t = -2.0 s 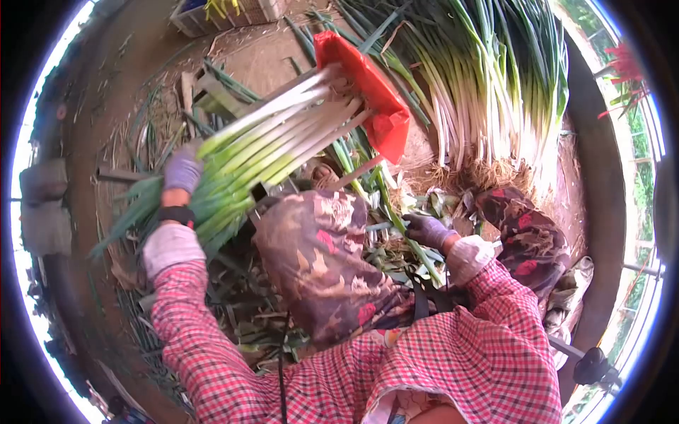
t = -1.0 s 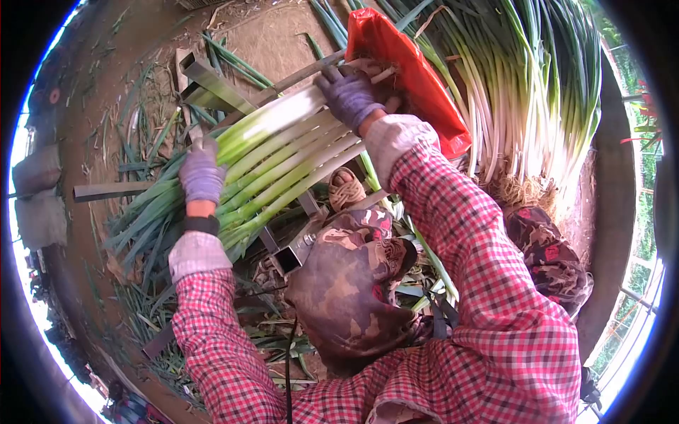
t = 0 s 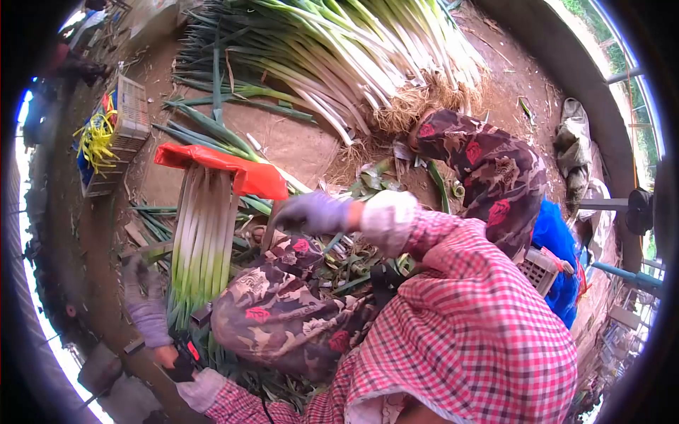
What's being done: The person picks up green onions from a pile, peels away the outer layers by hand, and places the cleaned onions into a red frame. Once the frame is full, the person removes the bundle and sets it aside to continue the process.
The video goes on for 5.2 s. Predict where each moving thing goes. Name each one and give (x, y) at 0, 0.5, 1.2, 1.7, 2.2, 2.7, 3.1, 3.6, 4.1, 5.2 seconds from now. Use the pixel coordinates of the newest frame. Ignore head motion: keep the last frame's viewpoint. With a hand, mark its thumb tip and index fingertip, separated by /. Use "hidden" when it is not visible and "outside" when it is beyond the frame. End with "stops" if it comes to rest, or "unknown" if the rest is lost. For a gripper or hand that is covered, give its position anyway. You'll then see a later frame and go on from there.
thick green onion with bushy roots: (260, 161) (273, 161) (275, 135) (339, 192) (198, 257) (124, 301) (171, 256) (118, 423) (177, 261) (185, 254)
left hand: (154, 274)/(139, 258) (327, 192)/(325, 179) (335, 187)/(335, 172) (330, 166)/(334, 146) (153, 216)/(158, 213) (134, 351)/(120, 341) (169, 296)/(162, 288) outside (182, 306)/(172, 297) (192, 283)/(174, 273)
right hand: (291, 229)/(275, 222) (330, 177)/(329, 174) (329, 177)/(322, 177) (469, 267)/(458, 258) (441, 381)/(429, 348) (341, 197)/(325, 176) (323, 233)/(312, 210) (300, 256)/(284, 240) (313, 252)/(304, 236) (195, 250)/(170, 238)

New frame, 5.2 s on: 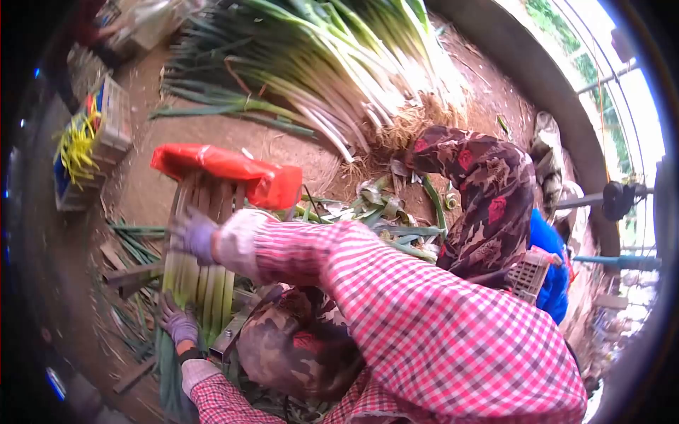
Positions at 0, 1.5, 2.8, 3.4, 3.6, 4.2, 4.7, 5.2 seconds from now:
pair of green onions: hidden (367, 47) (359, 68) (363, 78) (365, 67) (356, 75) (345, 92) (358, 91)
left hand: (187, 306)/(166, 294) (374, 148)/(370, 133) (349, 167)/(361, 171) (375, 188)/(374, 192) (387, 190)/(381, 196) (380, 188)/(386, 194) (347, 171)/(342, 184) (366, 178)/(367, 180)
right hand: (198, 264)/(170, 249) (402, 99)/(402, 95) (364, 164)/(359, 171) (408, 226)/(392, 206) (398, 193)/(389, 205) (343, 219)/(332, 207) (400, 271)/(391, 268) (419, 186)/(408, 187)

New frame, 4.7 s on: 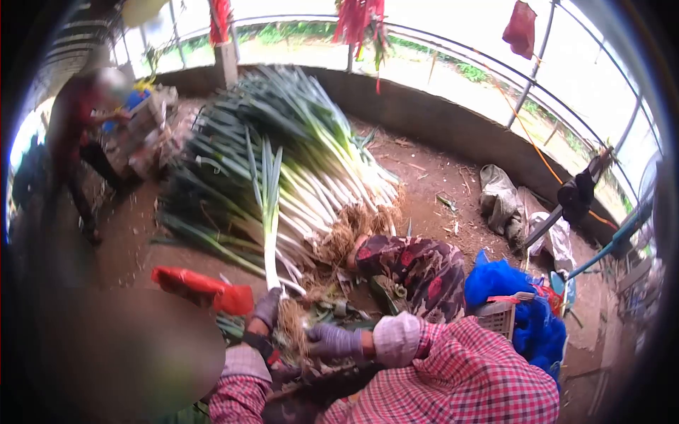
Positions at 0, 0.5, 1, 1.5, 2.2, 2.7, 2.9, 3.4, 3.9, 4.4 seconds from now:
pair of green onions: (269, 228) (265, 230) (270, 225) (283, 244) (255, 300) (135, 382) (112, 402) (195, 393) (212, 389) (204, 382)
left hand: (278, 286)/(282, 296) (282, 289)/(287, 291) (297, 295)/(300, 304) (311, 328)/(314, 325) (241, 256)/(271, 249) (80, 379)/(77, 354) unknown
right hand: (301, 349)/(296, 348) (329, 288)/(326, 290) (289, 282)/(286, 297) (292, 305)/(291, 310) (285, 392)/(276, 386) (220, 386)/(211, 371) (171, 339)/(152, 334) (214, 324)/(212, 325) (211, 329)/(212, 325) (215, 327)/(207, 319)

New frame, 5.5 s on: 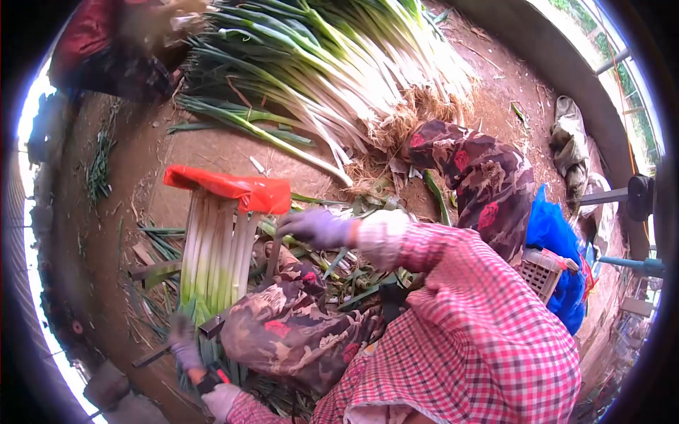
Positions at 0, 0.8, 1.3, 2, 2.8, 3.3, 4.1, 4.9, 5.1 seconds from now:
slender green onion: hidden hidden (298, 89) (276, 113) (285, 186) (268, 175) (341, 153) (172, 253) (143, 296)
left hand: (191, 322)/(185, 312) (310, 178)/(307, 160) (334, 187)/(332, 170) (303, 179)/(298, 164) (247, 143)/(261, 134) (226, 154)/(225, 142) (325, 202)/(315, 174) (105, 255)/(83, 236) (112, 366)/(97, 353)
right hand: (298, 241)/(280, 235) (342, 143)/(343, 130) (352, 115)/(344, 101) (320, 166)/(317, 164) (360, 306)/(345, 266) (373, 314)/(354, 272) (518, 233)/(464, 203) (442, 307)/(398, 281) (273, 212)/(255, 212)

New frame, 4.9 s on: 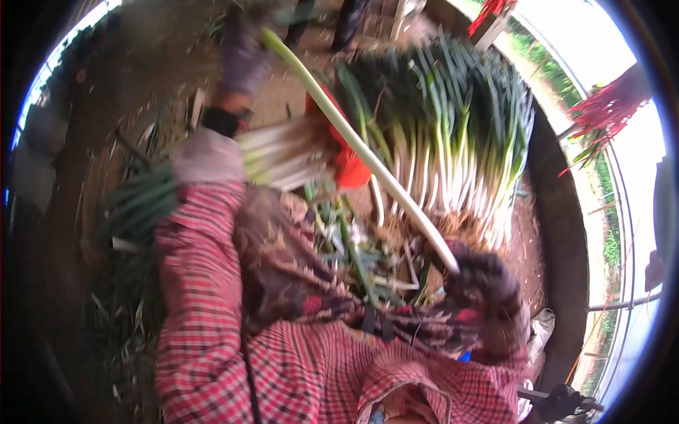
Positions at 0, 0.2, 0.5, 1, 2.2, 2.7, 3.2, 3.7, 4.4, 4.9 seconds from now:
slender green onion: (334, 114) (243, 103) (220, 153) (230, 159) hidden hidden hidden hidden hidden hidden
small bunch of green onions: hidden hidden hidden hidden (402, 150) (407, 141) (426, 187) (439, 185) (218, 159) (252, 196)
left hand: (299, 54)/(317, 31) (157, 84)/(177, 59) (137, 184)/(141, 170) (170, 197)/(170, 188) (411, 177)/(419, 174) (410, 194)/(414, 188) (417, 205)/(433, 196) (425, 153)/(430, 143) (188, 177)/(189, 162) (227, 219)/(222, 210)
right hand: (465, 279)/(446, 253) (391, 173)/(384, 161) (314, 135)/(312, 135) (309, 135)/(309, 134) (380, 196)/(391, 197) (382, 200)/(383, 198) (414, 263)/(402, 260) (473, 329)/(455, 319) (302, 135)/(298, 132) (321, 164)/(322, 163)

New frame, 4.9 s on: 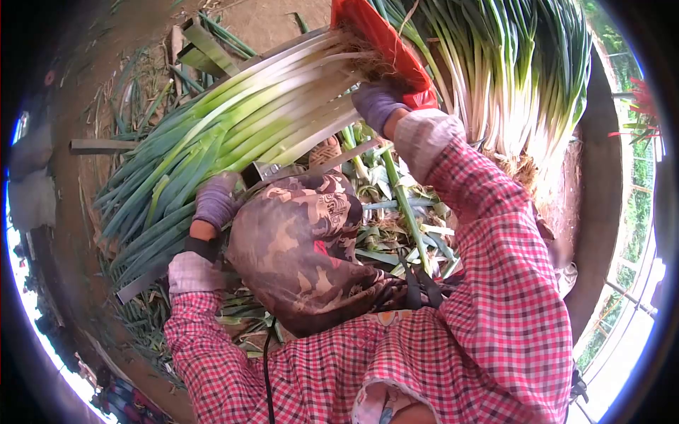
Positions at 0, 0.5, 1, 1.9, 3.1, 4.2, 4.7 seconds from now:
long curved green onion: (409, 60) (409, 60) (409, 60) (409, 60) (405, 75) (538, 193) (136, 68)
left hand: (243, 194)/(234, 181) (191, 134)/(185, 113) (599, 375)/(604, 360) (500, 300)/(499, 294) (477, 271)/(475, 265) (527, 145)/(532, 142) unknown
right hand: (361, 95)/(361, 92) (397, 187)/(386, 167) (462, 238)/(454, 228) (451, 239)/(442, 227) (419, 159)/(421, 149) (554, 369)/(553, 329) (418, 72)/(396, 33)

